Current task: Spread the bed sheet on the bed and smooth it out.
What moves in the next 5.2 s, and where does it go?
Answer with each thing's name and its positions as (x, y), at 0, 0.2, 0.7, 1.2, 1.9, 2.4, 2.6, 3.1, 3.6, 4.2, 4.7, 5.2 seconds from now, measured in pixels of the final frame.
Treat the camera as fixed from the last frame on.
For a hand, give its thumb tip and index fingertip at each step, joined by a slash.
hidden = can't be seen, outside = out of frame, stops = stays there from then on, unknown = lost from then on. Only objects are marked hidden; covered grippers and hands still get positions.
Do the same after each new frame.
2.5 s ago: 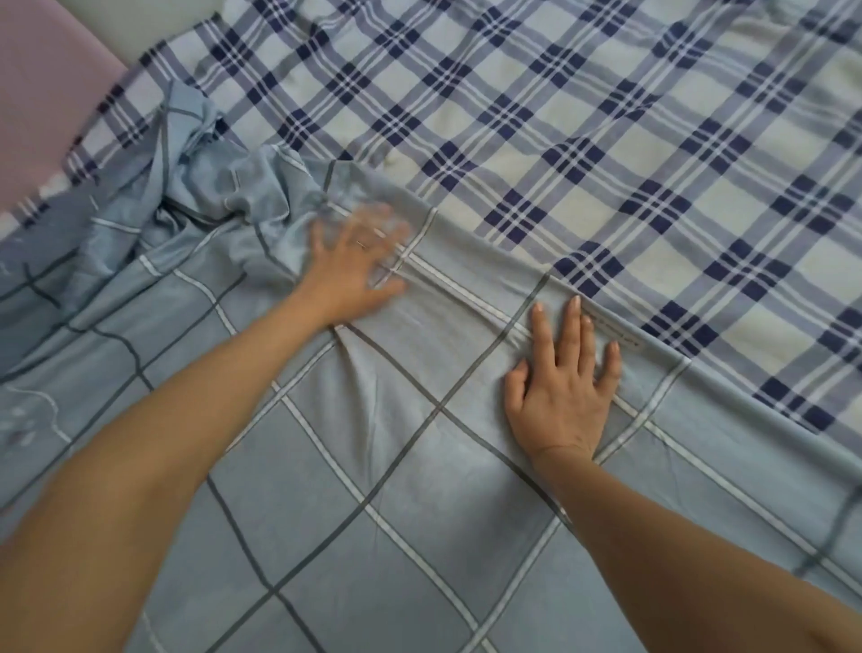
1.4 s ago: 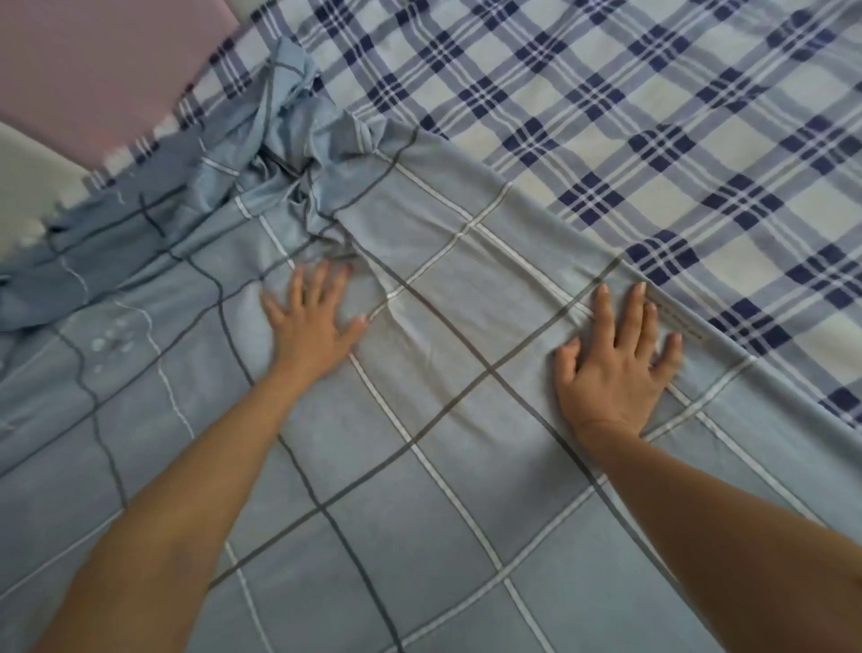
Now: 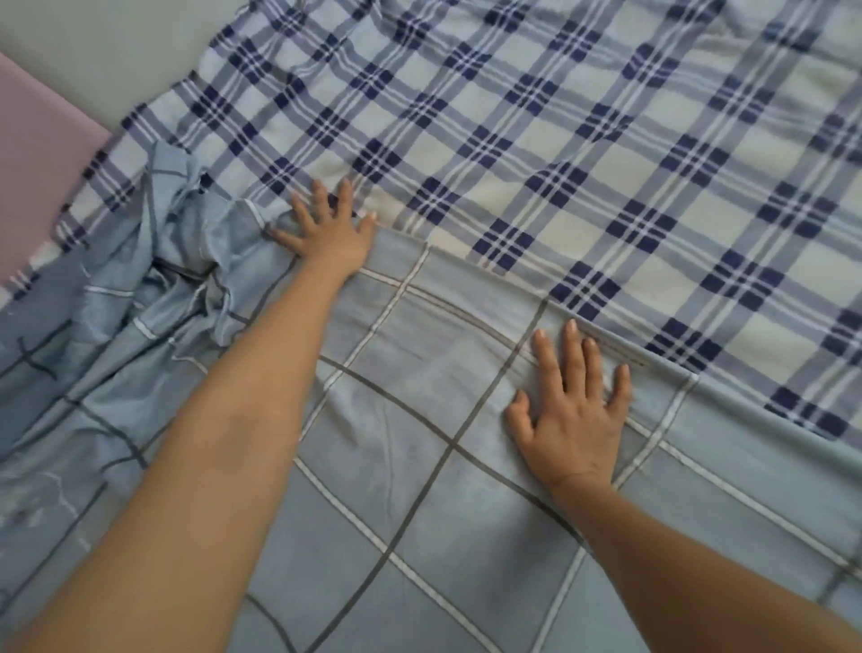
blue-grey grid-patterned bed sheet: (377, 458) (357, 497) (408, 453) (386, 532) outside outside outside outside outside outside outside outside
left hand: (371, 212)/(342, 179) (487, 343)/(499, 309) (395, 218)/(385, 176) (383, 427)/(367, 377) outside outside outside outside outside outside outside outside
right hand: (521, 389)/(546, 330) (517, 389)/(547, 334) (523, 392)/(545, 336) (521, 393)/(541, 337) outside outside outside outside outside outside outside outside

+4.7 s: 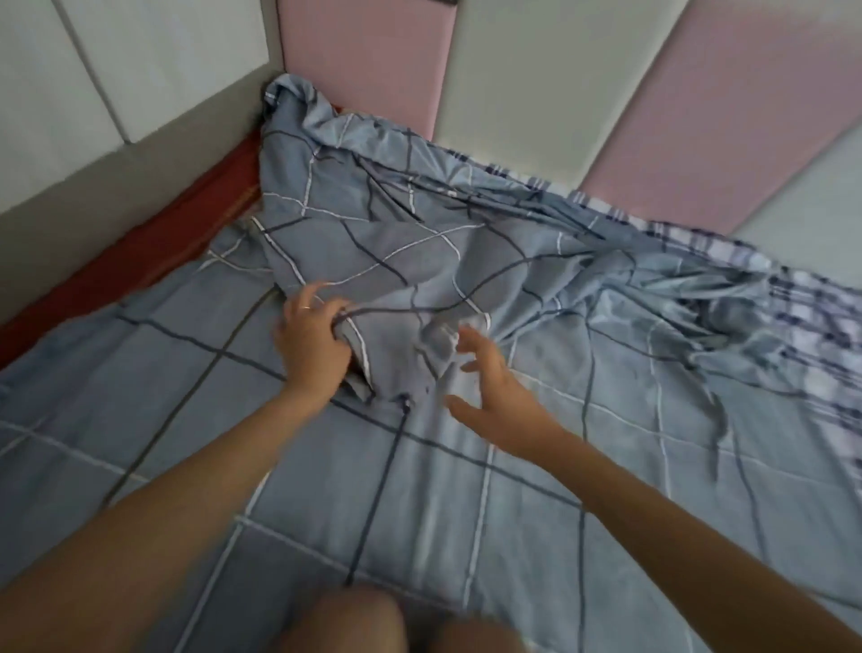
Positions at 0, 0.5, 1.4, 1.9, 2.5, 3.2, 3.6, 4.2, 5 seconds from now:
blue-grey grid-patterned bed sheet: (411, 384) (467, 444) (416, 402) (425, 418) (476, 430) (512, 490) (504, 449) (513, 419) (606, 471)
left hand: (336, 328)/(347, 304) (427, 416)/(413, 407) (267, 299)/(275, 317) (335, 402)/(335, 415) (501, 487)/(508, 496) (434, 540)/(434, 544) (519, 498)/(494, 446) (496, 554)/(550, 485) (546, 541)/(541, 502)
right hand: (444, 399)/(458, 331) (597, 562)/(591, 533) (510, 347)/(491, 332) (509, 433)/(515, 437) (610, 421)/(622, 428) outside (737, 485)/(728, 443) (743, 396)/(743, 382) outside

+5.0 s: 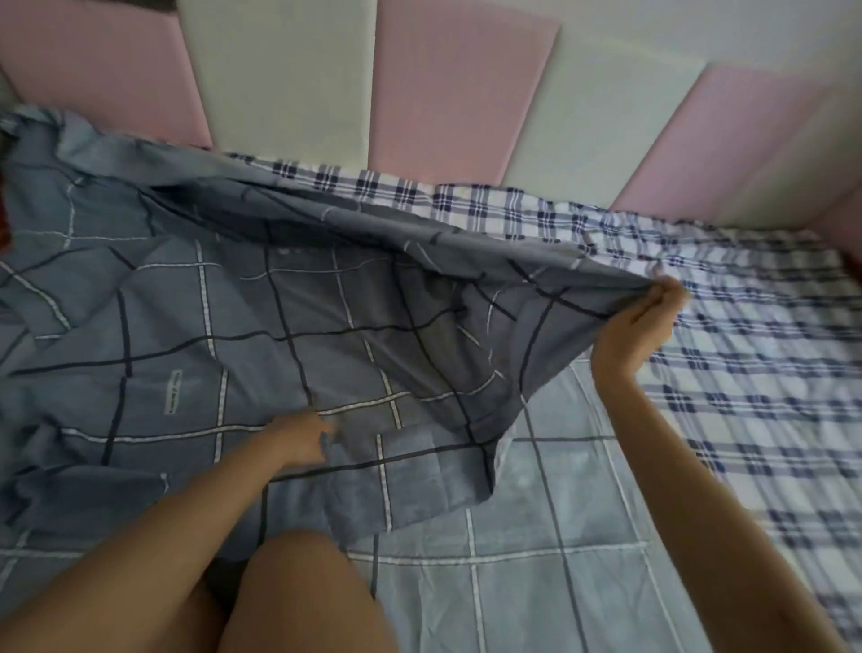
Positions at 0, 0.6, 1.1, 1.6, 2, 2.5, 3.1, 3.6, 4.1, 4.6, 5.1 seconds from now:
blue-grey grid-patterned bed sheet: (343, 384) (341, 407) (322, 429) (322, 463) (328, 470) (342, 454) (294, 477) (330, 468) (404, 487) (397, 528) (392, 593)
left hand: (330, 456)/(335, 430) (301, 444)/(301, 408) (267, 400)/(276, 394) (238, 535)/(257, 534) (239, 552)/(262, 540) (224, 471)/(227, 480) outside (428, 559)/(431, 537) (376, 516)/(385, 530) (334, 468)/(342, 461) (306, 561)/(322, 520)
right hand: (654, 293)/(660, 276) (426, 453)/(414, 426) (424, 415)/(416, 409) (479, 488)/(464, 478) (483, 520)/(471, 500) (509, 451)/(502, 438) (513, 501)/(501, 496) (608, 559)/(607, 522) (670, 540)/(650, 526) (767, 484)/(769, 470) outside/(846, 475)

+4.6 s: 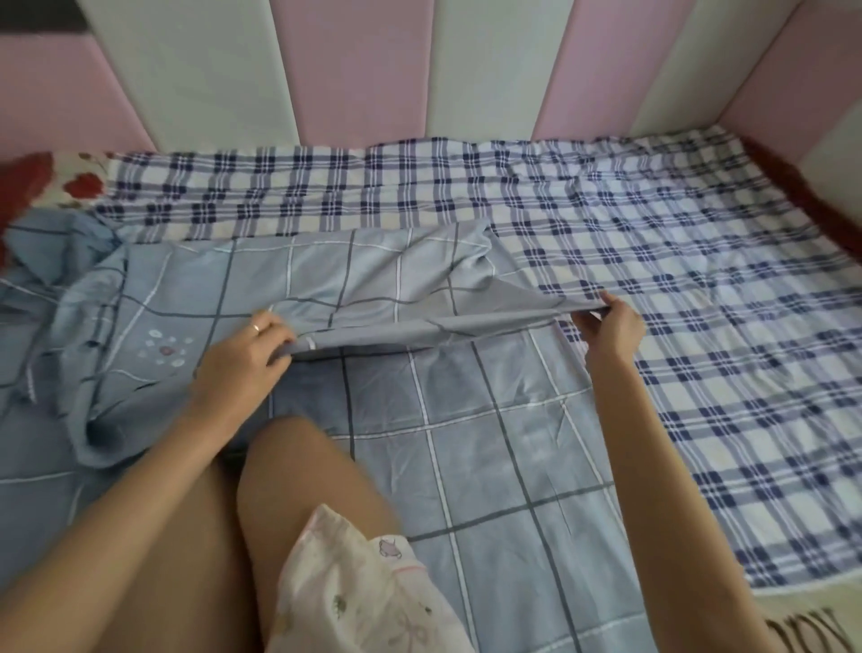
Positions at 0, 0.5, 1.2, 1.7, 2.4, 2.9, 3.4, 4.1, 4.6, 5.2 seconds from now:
blue-grey grid-patterned bed sheet: (337, 377) (327, 398) (311, 393) (275, 390) (267, 384) (356, 363) (357, 370) (316, 352) (270, 376) (229, 408)
left hand: (283, 344)/(286, 337) (258, 374)/(270, 360) (244, 378)/(246, 351) (432, 309)/(433, 289) (395, 313)/(401, 304) (343, 408)/(356, 401) (333, 398)/(351, 392) (319, 397)/(329, 383) (184, 414)/(187, 403) (122, 456)/(131, 452)
right hand: (605, 305)/(599, 293) (636, 273)/(623, 273) (589, 247)/(566, 247) (568, 192)/(529, 198) (605, 239)/(587, 254) (668, 344)/(685, 358) (646, 386)/(648, 371) (380, 388)/(372, 386) (410, 341)/(397, 340) (426, 396)/(415, 391)

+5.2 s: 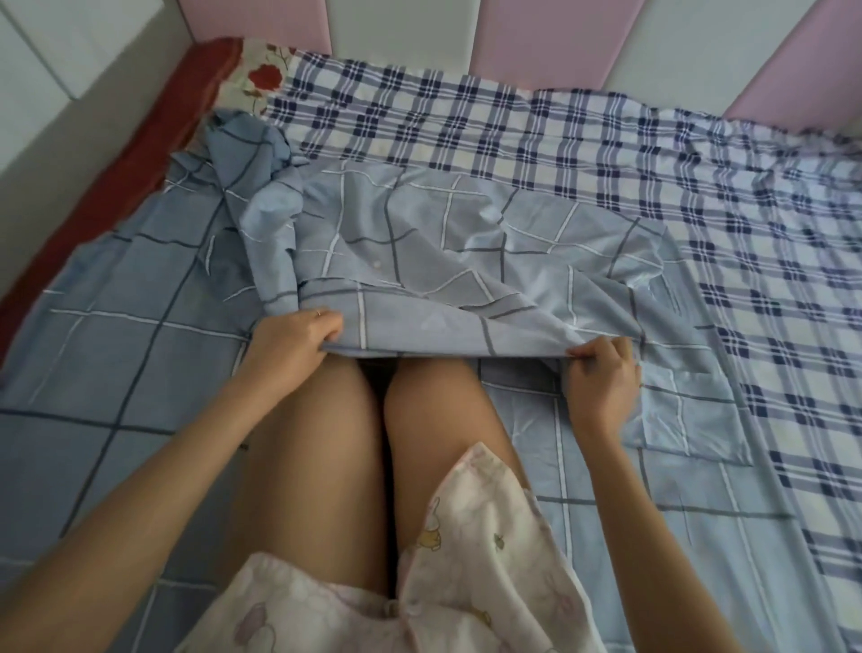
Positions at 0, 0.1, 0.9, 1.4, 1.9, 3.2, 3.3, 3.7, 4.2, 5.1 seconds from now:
blue-grey grid-patterned bed sheet: (404, 323) (403, 327) (358, 260) (320, 269) (281, 342) (266, 315) (276, 324) (310, 332) (275, 344) (263, 284)
left hand: (312, 339)/(324, 337) (301, 355)/(317, 350) (306, 285)/(301, 263) (120, 255)/(133, 230) (110, 432)/(144, 426) (136, 263)/(134, 274) (237, 346)/(215, 357) (244, 334)/(250, 313) (70, 281)/(83, 286) (217, 328)/(221, 312)
right hand: (587, 367)/(576, 359) (568, 384)/(559, 377) (395, 266)/(370, 264) (386, 276)/(349, 268) (337, 348)/(297, 351) (341, 290)/(335, 278) (341, 310)/(332, 296) (348, 362)/(329, 353) (351, 368)/(341, 369) (338, 262)/(320, 254)

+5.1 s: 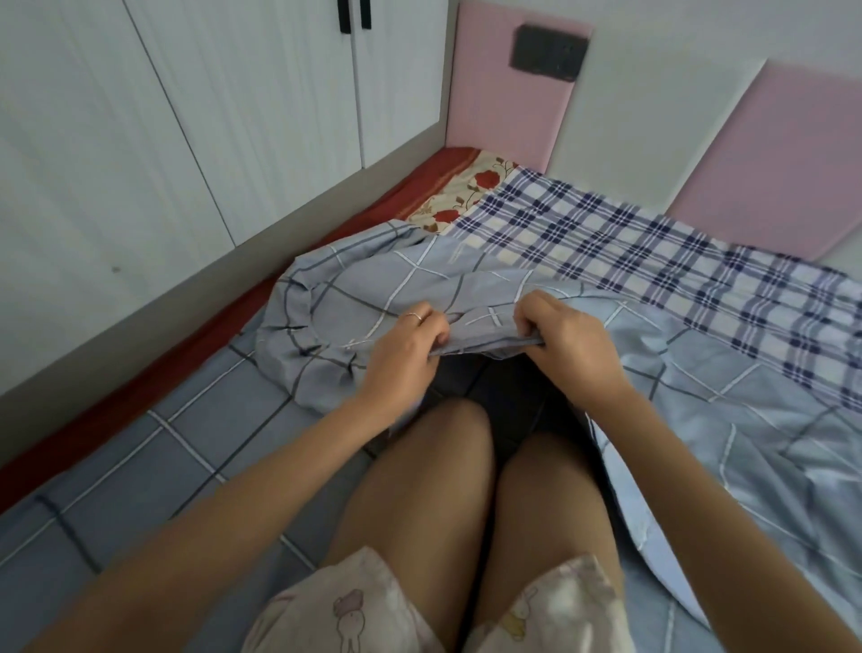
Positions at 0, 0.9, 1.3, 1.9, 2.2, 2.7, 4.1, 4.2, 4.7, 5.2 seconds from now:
blue-grey grid-patterned bed sheet: (471, 337) (553, 366) (554, 403) (600, 285) (578, 295) (533, 306) (448, 248) (445, 260) (413, 293) (376, 286)
left hand: (422, 355)/(435, 345) (445, 298)/(456, 277) (453, 397)/(447, 368) (616, 170)/(567, 99) (542, 353)/(544, 334) (518, 257)/(511, 240) (442, 287)/(387, 251) (442, 290)/(389, 254) (333, 275)/(325, 275) (297, 277)/(286, 293)
right hand: (535, 341)/(530, 331) (791, 368)/(767, 353) (678, 587)/(712, 555) (737, 187)/(835, 157) (589, 329)/(604, 289) (587, 268)/(605, 260) (408, 235)/(392, 240) (397, 235)/(387, 227) (390, 297)/(394, 288) (384, 303)/(387, 290)

